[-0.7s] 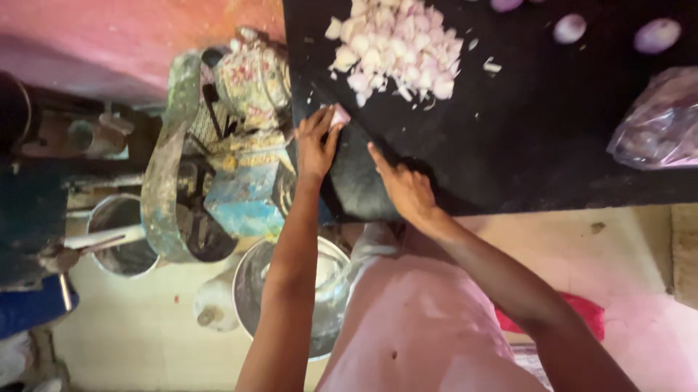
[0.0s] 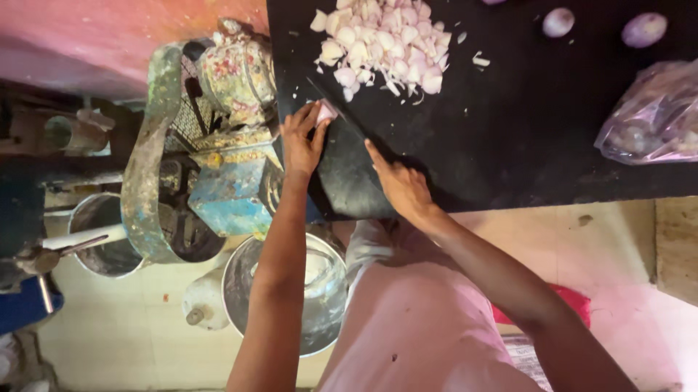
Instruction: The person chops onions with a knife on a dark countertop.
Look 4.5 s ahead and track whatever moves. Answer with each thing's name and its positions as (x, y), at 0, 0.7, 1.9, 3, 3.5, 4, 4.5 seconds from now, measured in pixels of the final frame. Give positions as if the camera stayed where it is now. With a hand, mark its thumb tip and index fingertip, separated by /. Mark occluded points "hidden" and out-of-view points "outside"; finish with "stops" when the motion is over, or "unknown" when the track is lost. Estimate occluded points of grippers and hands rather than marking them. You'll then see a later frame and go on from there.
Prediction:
right hand: (375, 168)/(367, 141) (390, 174)/(366, 145) (395, 172)/(369, 144) (372, 165)/(358, 138) (369, 162)/(359, 135) (383, 163)/(354, 135) (372, 159)/(357, 132)

